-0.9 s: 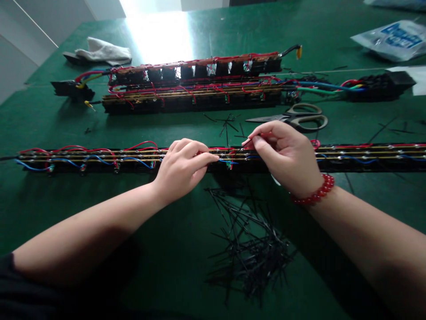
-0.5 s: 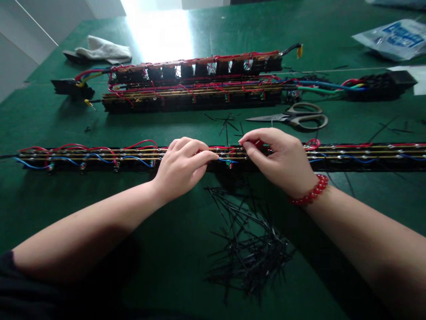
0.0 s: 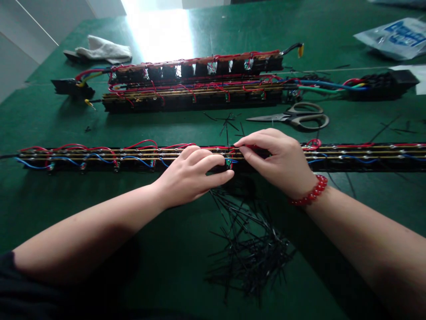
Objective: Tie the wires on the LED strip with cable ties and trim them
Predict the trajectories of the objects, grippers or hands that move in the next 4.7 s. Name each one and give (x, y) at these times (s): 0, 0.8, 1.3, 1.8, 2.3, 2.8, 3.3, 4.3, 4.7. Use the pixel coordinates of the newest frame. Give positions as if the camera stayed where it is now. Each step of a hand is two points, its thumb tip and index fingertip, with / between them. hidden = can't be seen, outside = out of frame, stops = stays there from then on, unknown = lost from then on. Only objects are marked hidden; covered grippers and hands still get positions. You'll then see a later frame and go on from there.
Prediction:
black cable tie: (233, 148) (229, 153) (229, 154) (229, 153) (229, 154) (231, 156) (229, 160) stops
left hand: (215, 176)/(230, 173) (215, 173)/(227, 171) (216, 173)/(221, 172) (216, 174)/(220, 174) (219, 178)/(224, 177) (223, 172)/(226, 173) (226, 167)/(221, 171) (226, 162)/(217, 166) (227, 162)/(217, 168)
right hand: (241, 147)/(234, 148) (236, 153)/(229, 152) (236, 153)/(228, 152) (236, 152)/(228, 152) (237, 152)/(230, 153) (237, 152)/(230, 154) (238, 157)/(232, 158) (238, 159)/(228, 160) (236, 160)/(228, 160)

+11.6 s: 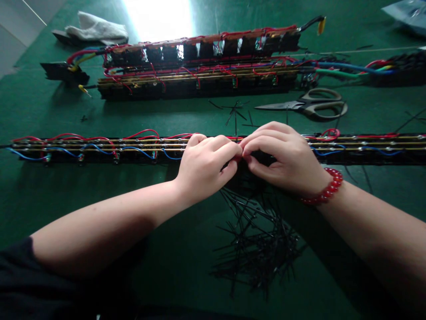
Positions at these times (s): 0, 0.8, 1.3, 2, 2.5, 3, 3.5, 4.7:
left hand: (233, 156)/(236, 158) (234, 158)/(241, 157) (233, 160)/(242, 157) (230, 161)/(241, 160) (240, 154)/(239, 148) (236, 151)/(239, 149) (234, 151)/(233, 154) (231, 155)/(237, 150)
right hand: (246, 155)/(243, 159) (246, 152)/(243, 157) (248, 149)/(244, 152) (250, 147)/(244, 150) (248, 149)/(244, 150) (248, 148)/(245, 150) (244, 153)/(240, 156) (250, 157)/(247, 159)

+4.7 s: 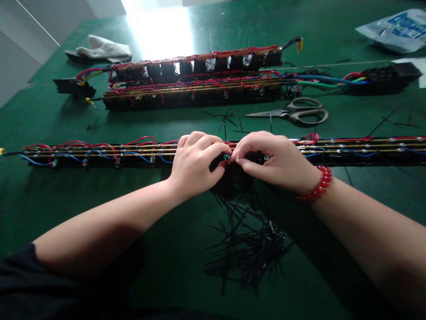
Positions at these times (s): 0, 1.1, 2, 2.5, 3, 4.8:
black cable tie: (230, 157) (232, 157) (232, 156) (231, 154) (230, 155) (226, 134)
left hand: (223, 158)/(228, 154) (222, 155)/(227, 153) (220, 163)/(230, 154) (223, 153)/(223, 155) (224, 154)/(224, 155) (224, 164)/(233, 164)
right hand: (239, 159)/(236, 162) (239, 165)/(238, 168) (243, 160)/(240, 164) (242, 159)/(239, 161) (241, 158)/(237, 163) (296, 123)/(298, 114)

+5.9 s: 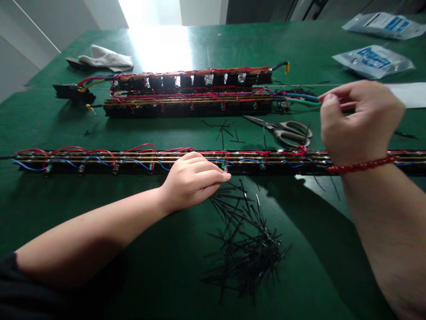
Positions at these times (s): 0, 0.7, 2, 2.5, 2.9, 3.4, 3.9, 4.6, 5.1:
long black LED strip with wires: (224, 163) (225, 163) (244, 163) stops
black cable tie: hidden hidden hidden hidden (222, 190) (225, 185) (224, 178) (225, 177) (231, 182)
left hand: (222, 179)/(228, 180) (220, 179)/(230, 175) (212, 164)/(196, 157) (218, 194)/(218, 186) (221, 189)/(215, 186) (221, 180)/(218, 180) (219, 176)/(224, 174) (220, 177)/(225, 176) (220, 185)/(224, 181)
right hand: (321, 101)/(311, 103) (232, 165)/(232, 157) (252, 165)/(249, 159) (248, 164)/(247, 159) (248, 163)/(247, 158) (248, 163)/(242, 150) (229, 176)/(228, 177) (228, 175)/(228, 179) (263, 131)/(266, 118)

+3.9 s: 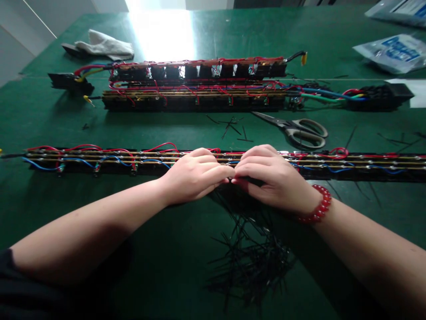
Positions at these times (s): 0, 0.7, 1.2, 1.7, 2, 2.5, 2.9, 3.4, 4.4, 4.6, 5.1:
black cable tie: (248, 141) (248, 141) (248, 141) (248, 141) (257, 146) (257, 145) (259, 145) hidden hidden hidden hidden
black cable tie: (231, 180) (232, 179) (238, 184) (236, 186) (237, 186) (237, 186) (244, 186) (235, 161) stops
left hand: (225, 178)/(231, 176) (226, 179)/(231, 178) (226, 187)/(229, 183) (226, 182)/(226, 182) (225, 177)/(223, 178) (225, 180)/(224, 180) (223, 175)/(226, 177) (217, 163)/(217, 165) (223, 170)/(221, 170) stops
right hand: (236, 178)/(235, 180) (235, 177)/(235, 181) (275, 130)/(279, 116) (263, 142)/(260, 131) (261, 144)/(256, 138) (263, 142)/(256, 139) (271, 138)/(261, 140) (249, 163)/(249, 162) stops

